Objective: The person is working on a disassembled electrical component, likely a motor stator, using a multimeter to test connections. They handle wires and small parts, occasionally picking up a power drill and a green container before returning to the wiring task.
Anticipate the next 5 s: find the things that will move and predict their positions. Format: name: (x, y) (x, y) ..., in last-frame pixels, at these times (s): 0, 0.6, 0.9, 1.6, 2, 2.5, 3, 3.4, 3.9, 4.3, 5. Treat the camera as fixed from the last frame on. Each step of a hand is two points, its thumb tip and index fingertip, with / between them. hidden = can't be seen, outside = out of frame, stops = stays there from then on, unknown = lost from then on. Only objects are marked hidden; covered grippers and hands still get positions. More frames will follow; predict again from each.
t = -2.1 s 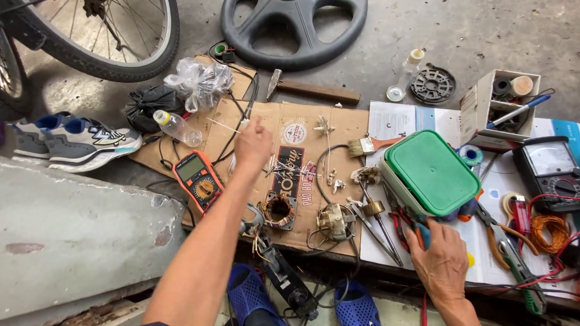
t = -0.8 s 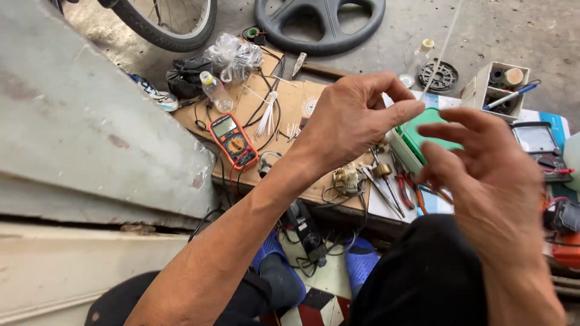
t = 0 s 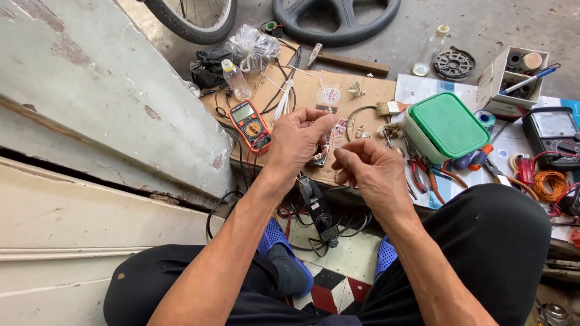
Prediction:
white zip tie: (337, 145) (348, 126) (342, 132) (334, 152) (336, 155) (343, 148) (348, 147) (351, 148) (347, 146) (335, 163) (322, 184)
left hand: (340, 117)/(333, 117) (328, 118)/(328, 124) (329, 120)/(333, 119) (313, 145)/(311, 136) (309, 150)/(310, 149) (314, 144)/(313, 137) (319, 136)/(318, 131) (316, 141)/(313, 135) (318, 146)/(317, 136) (308, 175)/(307, 160) (302, 163)/(311, 138)
right hand: (335, 149)/(337, 150) (360, 115)/(341, 143) (348, 142)/(334, 142) (331, 169)/(323, 172) (332, 169)/(326, 172) (336, 165)/(332, 166) (340, 165)/(337, 164) (343, 166)/(339, 166) (341, 161)/(337, 162) (334, 180)/(329, 182) (326, 201)/(320, 207)

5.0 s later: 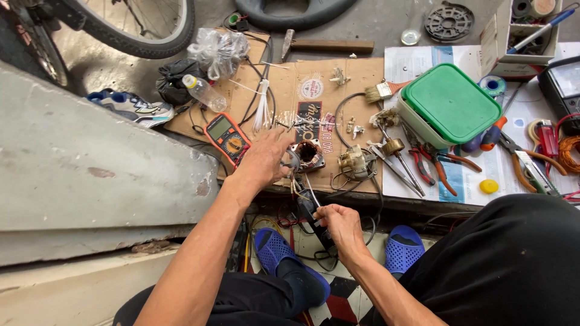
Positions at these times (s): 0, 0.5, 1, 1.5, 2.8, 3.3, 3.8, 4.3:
white zip tie: (312, 192) (306, 192) (305, 176) (303, 169) (302, 169) (303, 166) stops
left hand: (287, 171)/(293, 142) (259, 185)/(257, 169) (261, 175)/(262, 167) (301, 146)/(295, 145) (300, 155)/(295, 156) (304, 178)/(303, 178) stops
right hand: (319, 210)/(314, 217) (314, 211)/(309, 214) (309, 191)/(305, 193) (304, 178)/(301, 182) (305, 174)/(303, 175) (305, 176)/(303, 174) (304, 172)/(305, 175) (304, 169)/(304, 174)

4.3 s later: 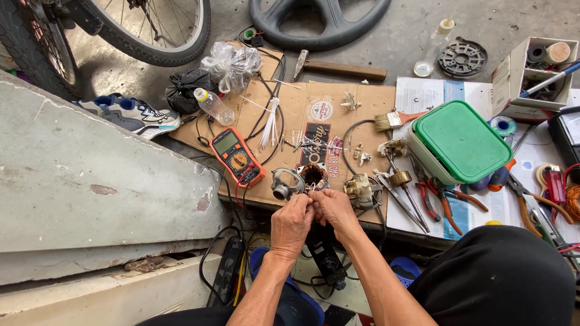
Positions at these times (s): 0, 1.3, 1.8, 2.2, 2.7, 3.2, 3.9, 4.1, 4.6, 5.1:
left hand: (309, 202)/(308, 209) (308, 205)/(299, 180) stops

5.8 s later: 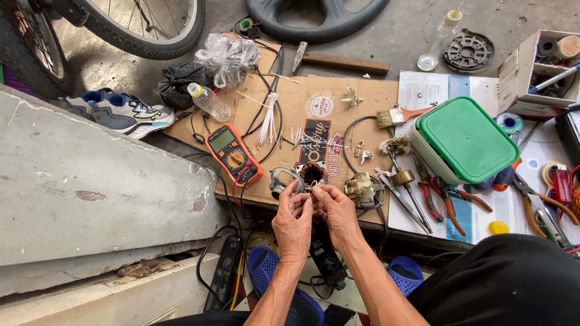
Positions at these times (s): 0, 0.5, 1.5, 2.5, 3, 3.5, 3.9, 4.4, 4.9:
left hand: (309, 202)/(295, 181) (309, 201)/(295, 180) (313, 197)/(298, 180) (315, 197)/(296, 178) (315, 199)/(300, 180) (313, 201)/(298, 188) (314, 202)/(309, 200) (311, 196)/(308, 202) (310, 194)/(308, 197)
right hand: (314, 188)/(313, 190) (312, 190)/(312, 190) (314, 192)/(313, 195) (316, 192)/(315, 196) (313, 188)/(312, 200) (311, 186)/(312, 201) (313, 198)/(306, 201) (311, 201)/(304, 205) (310, 200)/(308, 210)

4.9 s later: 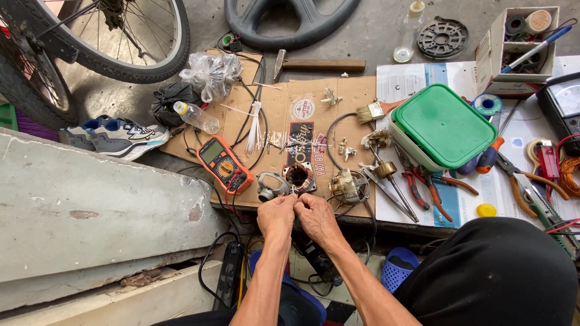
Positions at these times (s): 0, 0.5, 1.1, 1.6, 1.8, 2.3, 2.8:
left hand: (296, 198)/(295, 201) (297, 193)/(294, 197) (279, 187)/(280, 180) (288, 196)/(286, 186) stops
right hand: (297, 204)/(296, 213) (301, 217)/(304, 228) (297, 211)/(294, 218) (293, 199)/(292, 207) (292, 199)/(291, 212) (294, 202)/(294, 213) (289, 191)/(287, 198)

